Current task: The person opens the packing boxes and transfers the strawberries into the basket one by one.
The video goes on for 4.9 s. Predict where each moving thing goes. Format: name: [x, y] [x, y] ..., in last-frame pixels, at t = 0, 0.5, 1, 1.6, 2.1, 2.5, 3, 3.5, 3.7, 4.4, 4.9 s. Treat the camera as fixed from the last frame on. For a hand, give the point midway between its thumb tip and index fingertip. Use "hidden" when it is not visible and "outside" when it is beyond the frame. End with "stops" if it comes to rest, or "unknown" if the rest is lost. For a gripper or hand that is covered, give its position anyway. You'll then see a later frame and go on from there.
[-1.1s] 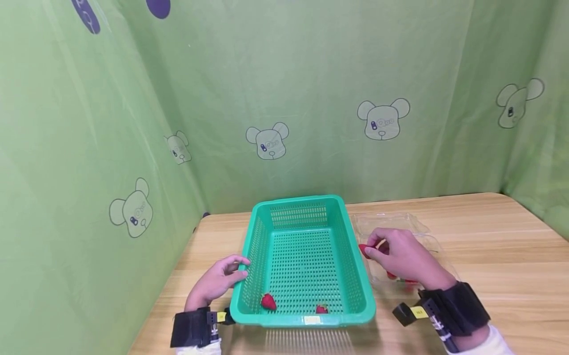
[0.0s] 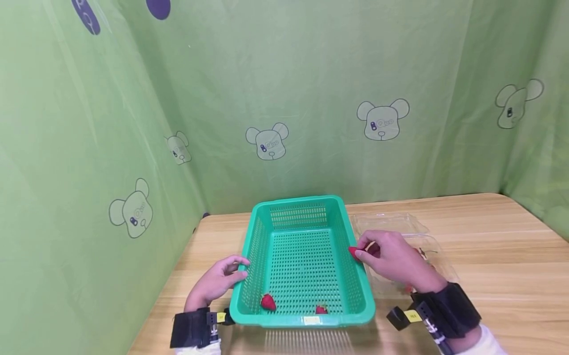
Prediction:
red strawberry with green cap: [355, 251] [348, 254] [344, 254] [340, 255] [340, 255] [296, 294] stops
right hand: [368, 253] [364, 255] [360, 256] [355, 257] [354, 257] [353, 254] [372, 234] [387, 234] [390, 241] [397, 268] [397, 270]

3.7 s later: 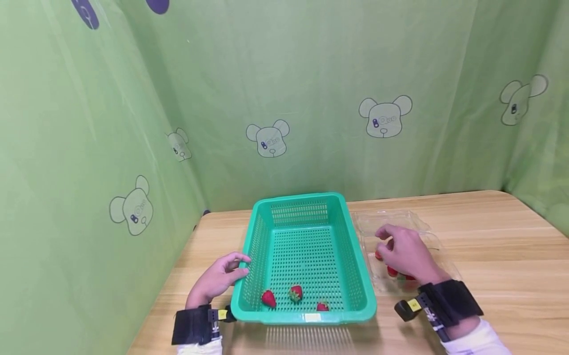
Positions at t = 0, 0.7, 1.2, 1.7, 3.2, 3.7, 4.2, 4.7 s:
small red strawberry: [392, 270] hidden hidden hidden [384, 251] [386, 247] stops
right hand: [391, 239] [398, 266] [398, 268] [396, 262] [389, 252] [388, 248] stops

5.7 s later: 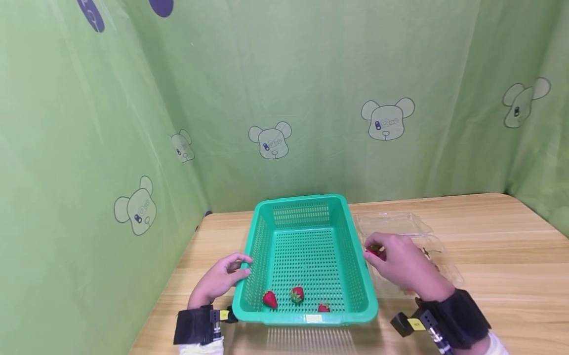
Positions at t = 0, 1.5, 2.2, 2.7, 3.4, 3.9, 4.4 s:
small red strawberry: [374, 251] [354, 259] [335, 290] stops
right hand: [377, 252] [359, 258] [365, 251] [380, 241] [405, 237] [418, 244] [420, 253]

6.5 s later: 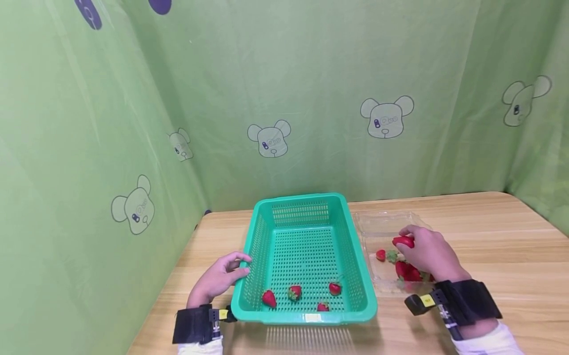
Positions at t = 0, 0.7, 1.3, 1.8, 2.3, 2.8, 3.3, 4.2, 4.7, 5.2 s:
large red strawberry: [404, 242] [400, 240] [393, 240] [388, 240] [383, 242] [378, 243] [375, 245] [360, 252] [351, 259] [344, 266]
right hand: [410, 241] [405, 238] [399, 237] [394, 237] [388, 238] [385, 241] [380, 242] [367, 251] [359, 258] [352, 266]

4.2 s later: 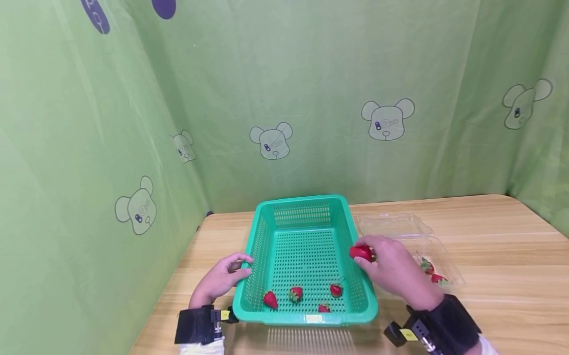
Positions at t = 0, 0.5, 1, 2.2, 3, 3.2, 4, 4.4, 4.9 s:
large red strawberry: [361, 253] [352, 260] [345, 267] [344, 306] stops
right hand: [367, 252] [359, 259] [353, 267] [381, 243] [408, 263] [411, 271] [410, 270] [408, 266] [402, 261]

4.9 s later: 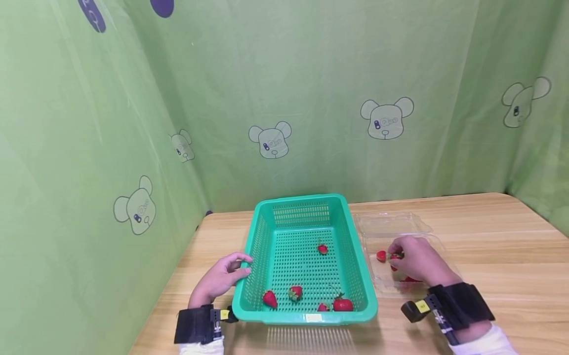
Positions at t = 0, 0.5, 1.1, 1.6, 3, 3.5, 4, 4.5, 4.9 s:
medium red strawberry: [396, 260] [391, 258] [388, 256] [385, 254] [366, 256] [352, 259] [345, 263] [285, 284] [285, 284]
right hand: [402, 260] [396, 255] [394, 251] [392, 249] [374, 252] [362, 254] [356, 258] [371, 245] [383, 243]

